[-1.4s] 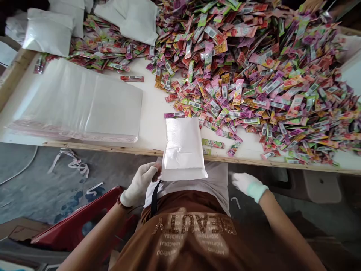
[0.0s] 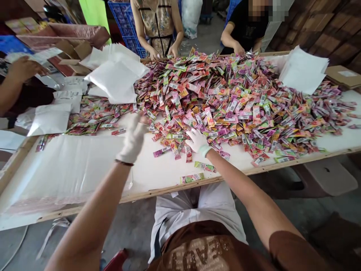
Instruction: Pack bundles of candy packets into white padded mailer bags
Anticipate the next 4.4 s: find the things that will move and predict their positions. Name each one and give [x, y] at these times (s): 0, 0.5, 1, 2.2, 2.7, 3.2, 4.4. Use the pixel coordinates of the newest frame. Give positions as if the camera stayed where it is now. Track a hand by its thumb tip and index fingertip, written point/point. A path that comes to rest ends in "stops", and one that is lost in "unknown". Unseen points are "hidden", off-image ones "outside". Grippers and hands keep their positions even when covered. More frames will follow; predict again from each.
white padded mailer bag: [152, 137] [125, 89] stops
bundle of colorful candy packets: hidden [182, 165] [184, 166] [173, 173] [169, 167] [179, 165] [208, 158]
right hand: [182, 143]/[183, 136] [201, 165]/[198, 155] [195, 157]/[193, 157] [165, 165]/[167, 161] [168, 159]/[163, 155] [184, 161]/[179, 159] [220, 151]/[218, 144]

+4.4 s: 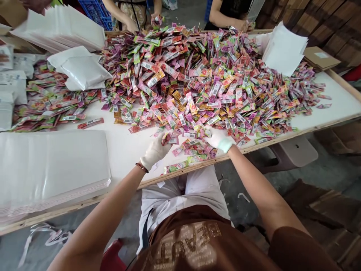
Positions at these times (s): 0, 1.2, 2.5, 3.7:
bundle of colorful candy packets: [191, 147] [194, 154] [193, 160] [147, 154]
left hand: [172, 145]/[171, 142] [192, 167]/[189, 161] [193, 164]/[193, 156] [131, 149]/[152, 145]
right hand: [202, 139]/[201, 132] [197, 150]/[194, 145] [148, 142]/[147, 135] [140, 166]/[142, 156]

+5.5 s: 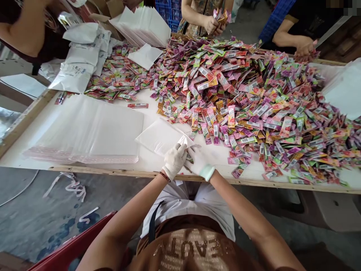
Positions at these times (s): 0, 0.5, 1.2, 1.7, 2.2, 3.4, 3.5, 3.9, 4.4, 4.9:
bundle of colorful candy packets: [188, 157] [191, 147] [192, 117] [199, 139] hidden hidden hidden hidden hidden hidden
white padded mailer bag: [162, 140] [159, 142] [186, 125] [197, 143] [187, 163] [185, 167] [185, 168] [183, 158] [144, 97] [136, 69]
left hand: [185, 151]/[186, 148] [179, 139]/[180, 144] [175, 113]/[171, 123] [190, 137]/[185, 143] [184, 185]/[181, 192] [163, 192]/[170, 187] [165, 195]/[172, 191] [171, 173]/[164, 179] [143, 105]/[148, 106] [197, 138]/[196, 129]
right hand: [186, 159]/[186, 151] [208, 144]/[202, 141] [210, 110]/[214, 115] [213, 155]/[218, 163] [190, 177]/[183, 166] [214, 190]/[203, 182] [208, 191]/[197, 186] [200, 169]/[202, 173] [197, 134]/[197, 125] [192, 160]/[191, 147]

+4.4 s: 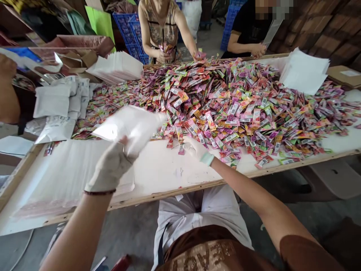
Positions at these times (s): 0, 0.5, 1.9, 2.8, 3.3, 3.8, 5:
white padded mailer bag: [130, 126] [70, 98] stops
bundle of colorful candy packets: hidden [188, 160] [180, 167] [181, 167] [179, 168] [171, 164] [173, 178]
left hand: [125, 136]/[131, 135] [187, 149]/[184, 141] [171, 150]/[170, 151] [180, 147]/[177, 143] [179, 159]/[178, 154] unknown
right hand: [183, 146]/[181, 139] [187, 172]/[184, 159] [199, 143]/[198, 141] [208, 147]/[202, 145] [209, 153]/[199, 148] [194, 153]/[190, 149] [180, 164]/[178, 159]

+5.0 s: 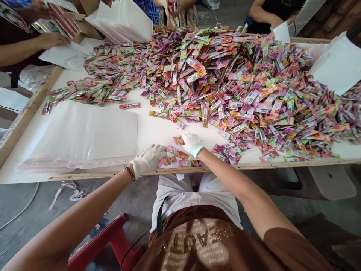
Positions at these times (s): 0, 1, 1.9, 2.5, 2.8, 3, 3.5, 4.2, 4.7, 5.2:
bundle of colorful candy packets: [176, 156] [156, 132] [174, 109] [167, 123] [189, 145] [192, 149] [194, 151] [177, 151] [182, 145] [185, 146]
white padded mailer bag: hidden hidden hidden hidden hidden hidden [113, 140] [159, 143] [158, 138] [160, 139]
left hand: [162, 161]/[167, 158] [151, 132]/[156, 133] [167, 105]/[165, 102] [171, 120]/[168, 118] [182, 132]/[193, 133] [184, 138]/[191, 136] [107, 155]/[113, 152] [173, 145]/[177, 147] [181, 147]/[181, 143] [182, 148]/[184, 144]
right hand: [184, 144]/[183, 139] [190, 159]/[190, 158] [193, 121]/[188, 113] [189, 122]/[188, 119] [180, 148]/[183, 134] [185, 145]/[186, 136] [192, 147]/[192, 148] [183, 156]/[181, 147] [178, 152]/[180, 146] [181, 147]/[181, 143]

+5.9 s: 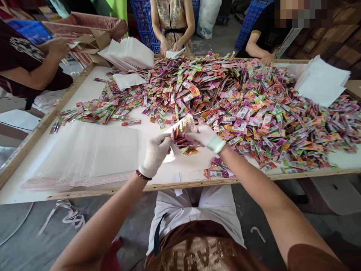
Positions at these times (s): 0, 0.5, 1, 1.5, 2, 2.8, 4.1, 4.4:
bundle of colorful candy packets: [182, 139] [180, 126] [196, 196] hidden hidden hidden hidden hidden
white padded mailer bag: [178, 137] [185, 133] [188, 173] [181, 172] [183, 182] [180, 181] [143, 116] [127, 79]
left hand: [172, 139]/[173, 146] [166, 126]/[162, 136] [188, 192]/[185, 188] [194, 204]/[191, 218] [172, 196]/[174, 209] [166, 203]/[164, 216] [134, 127]/[144, 124] [174, 131]/[175, 130]
right hand: [183, 134]/[191, 138] [195, 121]/[201, 131] [208, 205]/[213, 213] unknown

